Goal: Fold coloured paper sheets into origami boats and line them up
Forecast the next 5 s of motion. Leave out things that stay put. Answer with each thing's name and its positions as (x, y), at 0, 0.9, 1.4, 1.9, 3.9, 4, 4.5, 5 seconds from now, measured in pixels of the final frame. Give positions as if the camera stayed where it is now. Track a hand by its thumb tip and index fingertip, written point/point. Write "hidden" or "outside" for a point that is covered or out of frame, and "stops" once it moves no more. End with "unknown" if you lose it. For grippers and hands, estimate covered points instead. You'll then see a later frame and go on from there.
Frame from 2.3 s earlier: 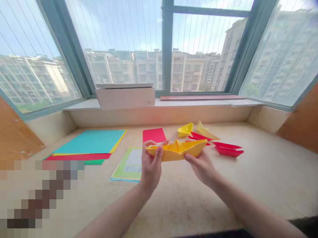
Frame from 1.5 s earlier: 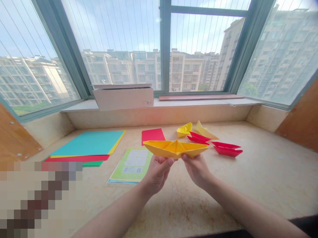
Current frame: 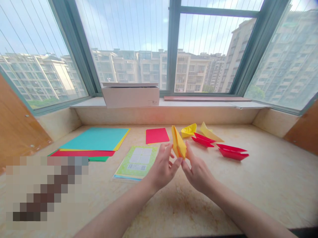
golden yellow paper boat: (178, 143) (180, 156) (183, 168) (186, 179) (175, 164) (177, 168) (183, 171) (187, 179)
left hand: (180, 159)/(179, 147) (179, 160)/(183, 150) (180, 167)/(183, 160) (181, 177)/(180, 174) (165, 145)/(179, 161) (167, 147)/(180, 162) (184, 172)/(184, 168) (188, 173)/(186, 172)
right hand: (182, 159)/(184, 141) (183, 159)/(181, 143) (185, 167)/(186, 168) (188, 177)/(191, 181) (189, 157)/(183, 152) (186, 160)/(179, 152) (183, 159)/(178, 159) (188, 155)/(188, 164)

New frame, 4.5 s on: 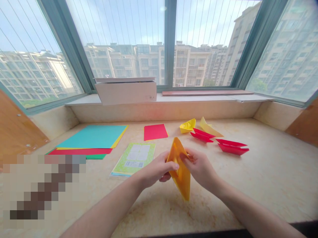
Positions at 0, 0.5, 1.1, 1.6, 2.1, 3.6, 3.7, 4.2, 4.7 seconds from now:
golden yellow paper boat: (180, 168) (184, 176) (185, 183) (180, 143) (179, 142) (164, 138) (161, 137) (165, 145) (177, 155)
left hand: (181, 169)/(181, 164) (184, 170)/(183, 169) (188, 174)/(186, 174) (174, 152)/(174, 147) (171, 154)/(172, 147) (166, 146)/(161, 142) (158, 140)/(158, 142) (156, 136)/(161, 142) (174, 159)/(177, 144)
right hand: (180, 156)/(175, 155) (185, 152)/(185, 161) (189, 148)/(188, 158) (197, 139)/(191, 146) (195, 140)/(192, 147) (186, 159)/(183, 148) (186, 154)/(185, 142) (183, 163)/(177, 157) (185, 156)/(183, 159)

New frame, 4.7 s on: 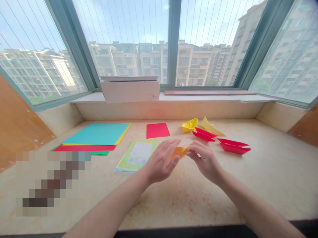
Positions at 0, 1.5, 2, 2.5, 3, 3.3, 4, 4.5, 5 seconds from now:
golden yellow paper boat: (179, 152) (176, 152) (174, 150) (174, 149) (181, 155) (182, 159) stops
left hand: (177, 156)/(180, 142) (183, 166)/(183, 166) (183, 167)/(185, 168) (184, 167)/(181, 168) (179, 157)/(179, 151) (174, 154)/(173, 161) (171, 154)/(173, 158) (173, 152)/(172, 157) (172, 143)/(174, 143)
right hand: (188, 153)/(185, 156) (187, 162)/(185, 162) (188, 164)/(185, 164) (185, 165)/(182, 163) (181, 166)/(182, 169) (185, 158)/(181, 157) (189, 159)/(189, 163) (185, 159)/(184, 162) (182, 158)/(178, 159)

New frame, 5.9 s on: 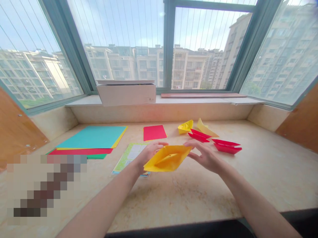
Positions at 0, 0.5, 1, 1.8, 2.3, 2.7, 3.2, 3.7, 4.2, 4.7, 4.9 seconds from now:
golden yellow paper boat: (168, 159) (168, 140) (166, 151) (171, 153) (161, 137) (169, 121) (177, 125) stops
pale yellow paper boat: (206, 129) (206, 129) (206, 129) (206, 129) (206, 129) (203, 129) (196, 126) (198, 126) stops
left hand: (165, 147)/(168, 145) (166, 145)/(170, 140) (166, 144)/(171, 148) (175, 157)/(165, 138) (165, 141)/(162, 131) (171, 124)/(171, 121) (179, 127)/(179, 126) (179, 123)/(178, 121) (171, 119)/(173, 119) (138, 127)/(139, 129) (114, 134)/(114, 135)
right hand: (188, 154)/(185, 147) (179, 160)/(179, 159) (182, 156)/(177, 150) (177, 160)/(170, 147) (204, 118)/(204, 115) (200, 124)/(200, 123) (192, 124)/(193, 123) (196, 123)/(197, 121) (188, 124)/(188, 122) (184, 122)/(185, 119) (188, 130)/(188, 133)

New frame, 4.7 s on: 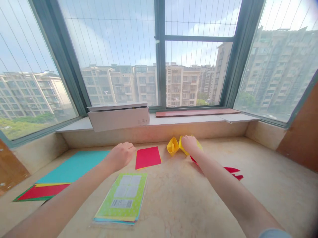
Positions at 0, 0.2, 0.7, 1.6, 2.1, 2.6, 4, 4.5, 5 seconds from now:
teal paper sheet: (75, 166) (75, 166) (86, 165) (96, 166) (130, 180) hidden (181, 219) (171, 205) (174, 209)
left hand: (131, 154)/(132, 155) (106, 162)/(105, 162) (108, 174)/(101, 175) (119, 176)/(117, 169) (122, 222)/(126, 216) outside (170, 200)/(164, 180) (168, 215)/(168, 192) (158, 183)/(164, 176)
right hand: (180, 143)/(182, 140) (185, 156)/(185, 158) (196, 173)/(191, 170) (197, 177)/(195, 174) (184, 193)/(181, 176) unknown

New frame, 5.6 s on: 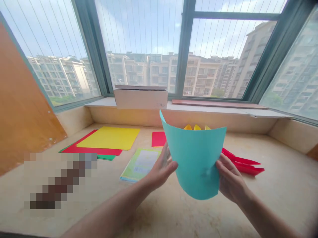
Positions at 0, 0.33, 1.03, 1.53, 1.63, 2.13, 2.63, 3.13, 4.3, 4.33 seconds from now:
teal paper sheet: (196, 159) (185, 155) (190, 168) (191, 153) (187, 151) (185, 170) (185, 177) (184, 174) (187, 179) (188, 181)
left hand: (178, 164)/(175, 140) (174, 155)/(182, 149) (178, 154)/(182, 154) (177, 160)/(169, 140) (176, 158)/(173, 141) (177, 153)/(173, 148) (174, 150)/(171, 149) (174, 152)/(171, 149) (172, 154)/(171, 155) (172, 154)/(171, 155)
right hand: (215, 162)/(205, 152) (201, 149)/(197, 146) (201, 158)/(198, 151) (204, 166)/(202, 158) (201, 163)/(201, 153) (203, 157)/(193, 153) (199, 158)/(196, 166) (202, 158)/(197, 165) (207, 160)/(200, 167) (208, 160)/(200, 166)

